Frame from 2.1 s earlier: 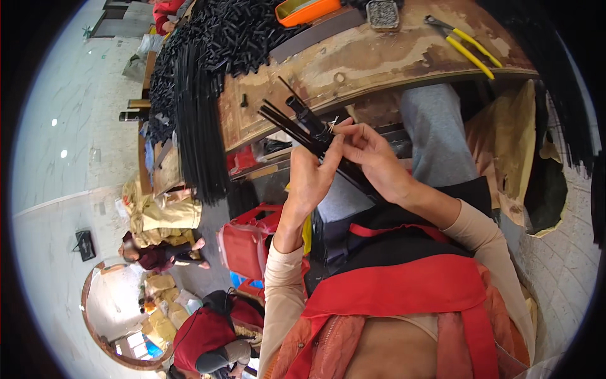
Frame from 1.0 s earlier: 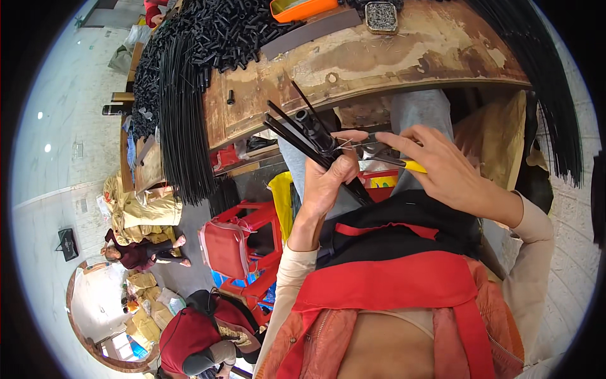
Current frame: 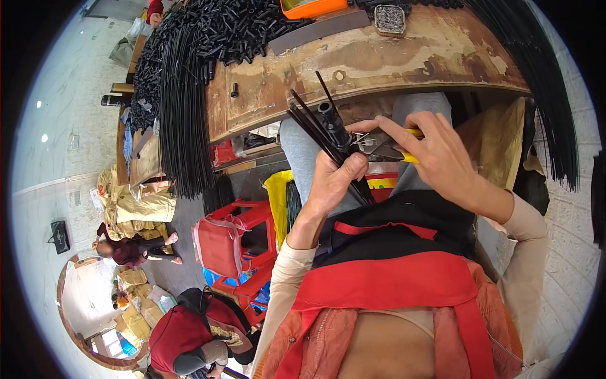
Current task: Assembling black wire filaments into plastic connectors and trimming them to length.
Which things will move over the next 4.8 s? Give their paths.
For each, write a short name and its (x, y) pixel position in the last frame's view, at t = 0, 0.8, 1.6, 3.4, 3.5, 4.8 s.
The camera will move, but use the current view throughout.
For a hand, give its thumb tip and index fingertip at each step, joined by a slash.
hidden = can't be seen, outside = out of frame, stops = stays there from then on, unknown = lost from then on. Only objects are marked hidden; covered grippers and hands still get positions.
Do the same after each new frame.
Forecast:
bundle of black rods with plastic connector: (336, 145) (346, 157) (341, 152) (339, 146) stops
yellow-handled cutting pliers: (400, 147) (412, 180) (407, 170) (406, 143) stops
left hand: (362, 156)/(369, 127) (369, 170)/(384, 138) (365, 160)/(373, 143) (364, 152)/(363, 146) (365, 154)/(364, 147) (370, 155)/(361, 116)
right hand: (411, 145)/(386, 116) (432, 201)/(429, 175) (411, 163)/(429, 195) (421, 149)/(403, 115) (422, 167)/(406, 135) (436, 164)/(411, 129)

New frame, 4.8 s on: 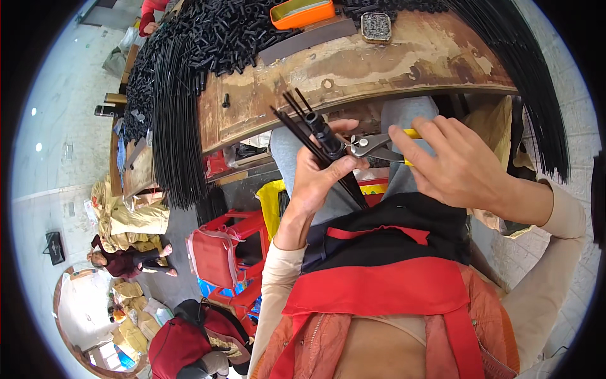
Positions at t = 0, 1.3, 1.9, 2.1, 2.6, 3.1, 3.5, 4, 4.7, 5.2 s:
bundle of black rods with plastic connector: (328, 152) (318, 148) (323, 154) (330, 164) (335, 162) (332, 156) (316, 121) (320, 121) (322, 148) (338, 145)
yellow-handled cutting pliers: (394, 147) (391, 138) (388, 149) (394, 185) (389, 172) (393, 161) (376, 28) (372, 4) (370, 81) (388, 110)
left hand: (360, 160)/(350, 122) (343, 154)/(339, 124) (350, 151)/(352, 126) (358, 173)/(367, 147) (359, 170)/(365, 155) (352, 156)/(355, 134) (330, 119)/(338, 105) (338, 124)/(343, 111) (344, 150)/(351, 130) (328, 148)/(360, 115)
right hand: (425, 166)/(399, 132) (413, 160)/(394, 132) (415, 170)/(407, 141) (421, 216)/(406, 194) (396, 179)/(392, 165) (395, 170)/(402, 160) (399, 37)/(392, 30) (381, 19)/(383, 18) (364, 100)/(360, 101) (371, 132)/(359, 125)

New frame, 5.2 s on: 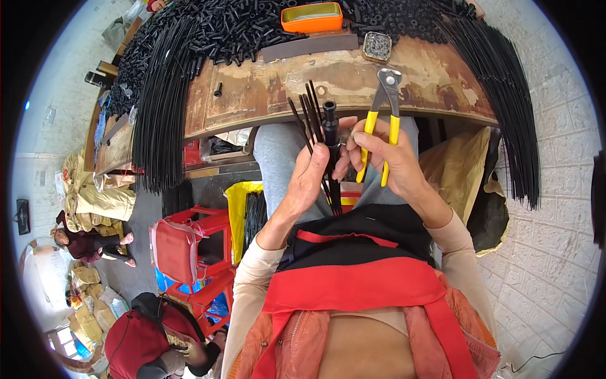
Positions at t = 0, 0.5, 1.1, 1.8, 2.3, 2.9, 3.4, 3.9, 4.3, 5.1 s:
bundle of black rods with plastic connector: (327, 147) (332, 147) (328, 142) (328, 145) (323, 153) (322, 143) (219, 145) (408, 154) (345, 167) (344, 168)
yellow-handled cutting pliers: (383, 118) (386, 124) (384, 117) (382, 172) (381, 186) (384, 156) (416, 84) stops
left hand: (320, 146)/(350, 123) (327, 142)/(358, 125) (327, 137)/(356, 122) (323, 144)/(359, 148) (321, 152)/(359, 144) (320, 137)/(354, 140) (117, 159)/(142, 119) (313, 148)/(339, 144) (334, 154)/(344, 139) (343, 160)/(333, 157)
right hand: (360, 139)/(348, 131) (362, 145)/(346, 133) (361, 140)/(362, 136) (387, 182)/(374, 160) (378, 188)/(371, 206) (389, 170)/(378, 145) (370, 188)/(364, 175) (482, 176)/(498, 156) (342, 171)/(339, 152) (344, 164)/(356, 153)

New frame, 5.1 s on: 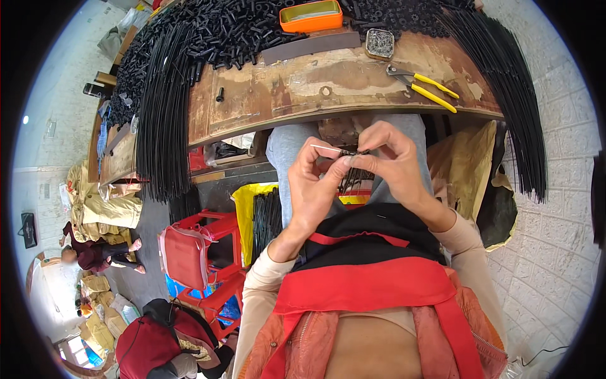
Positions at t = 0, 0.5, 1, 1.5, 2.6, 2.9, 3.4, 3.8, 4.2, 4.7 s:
bundle of black rods with plastic connector: (353, 171) (353, 176) (366, 152) (367, 135) (370, 179) (371, 179) (376, 178) (385, 180) (394, 187) (372, 177)
round black plastic cap: hidden hidden hidden hidden (390, 132) (393, 133) (394, 141) (410, 141) (416, 155) (366, 131)
left hand: (351, 162)/(342, 159) (351, 168)/(344, 161) (361, 145)/(366, 136) (366, 127)/(358, 124) (378, 156)/(388, 137) (381, 155)/(390, 139) (384, 158)/(390, 139) (389, 156)/(390, 145) (398, 163)/(401, 156) (375, 143)/(358, 132)
right hand: (353, 166)/(365, 154) (363, 175)/(374, 157) (392, 124)/(389, 114) (397, 36)/(399, 30) (404, 129)/(393, 123) (404, 130)/(397, 124) (405, 147)/(405, 136) (409, 160)/(423, 144) (422, 173)/(424, 153) (374, 151)/(371, 116)

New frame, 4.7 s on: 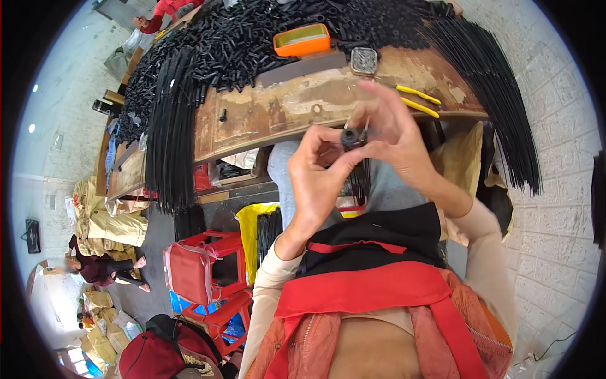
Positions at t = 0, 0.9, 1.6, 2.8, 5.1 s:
bundle of black rods with plastic connector: (359, 178) (333, 159) (322, 167) (320, 190) (327, 211)
yellow-handled cutting pliers: (409, 98) (409, 98) (409, 98) (379, 165) (384, 206)
round black plastic cap: (350, 138) (312, 116) (300, 118) (301, 159) (326, 184)
left hand: (359, 149)/(344, 140) (321, 128)/(319, 107) (309, 124)/(304, 107) (325, 163)/(317, 161) (347, 200)/(352, 172)
right hand: (359, 155)/(354, 125) (328, 162)/(334, 162) (314, 163)/(323, 161) (381, 171)/(364, 151) (387, 231)/(372, 205)

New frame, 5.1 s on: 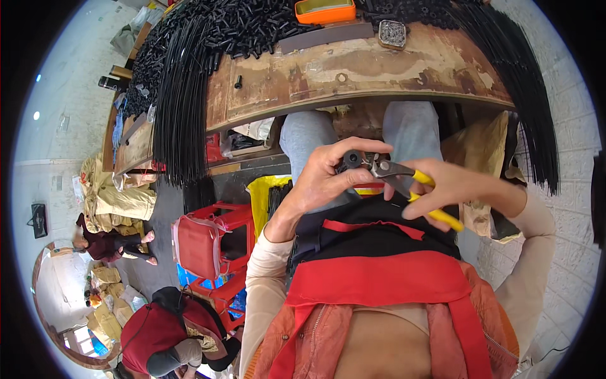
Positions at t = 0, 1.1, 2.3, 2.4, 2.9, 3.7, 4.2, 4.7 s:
bundle of black rods with plastic connector: (352, 188) (355, 180) (352, 179) (353, 181) (353, 180) (340, 116) (349, 132) (343, 151)
yellow-handled cutting pliers: (413, 187) (423, 153) (407, 160) (407, 157) (409, 156) (382, 31) (385, 28) (390, 23)
round black plastic cap: (352, 158) (343, 144) (340, 143) (343, 141) (346, 141) (333, 98) (347, 114) (340, 132)
left hand: (375, 178)/(381, 148) (373, 165)/(381, 134) (368, 157)/(362, 140) (371, 157)/(362, 141) (372, 159)/(365, 145) (340, 97)/(353, 92) (358, 118)/(367, 108) (351, 137)/(362, 124)
right hand: (413, 215)/(398, 185) (420, 188)/(417, 155) (401, 179)/(392, 165) (403, 175)/(395, 162) (409, 175)/(411, 165) (401, 43)/(395, 37) (396, 38)/(396, 34) (398, 37)/(400, 32)

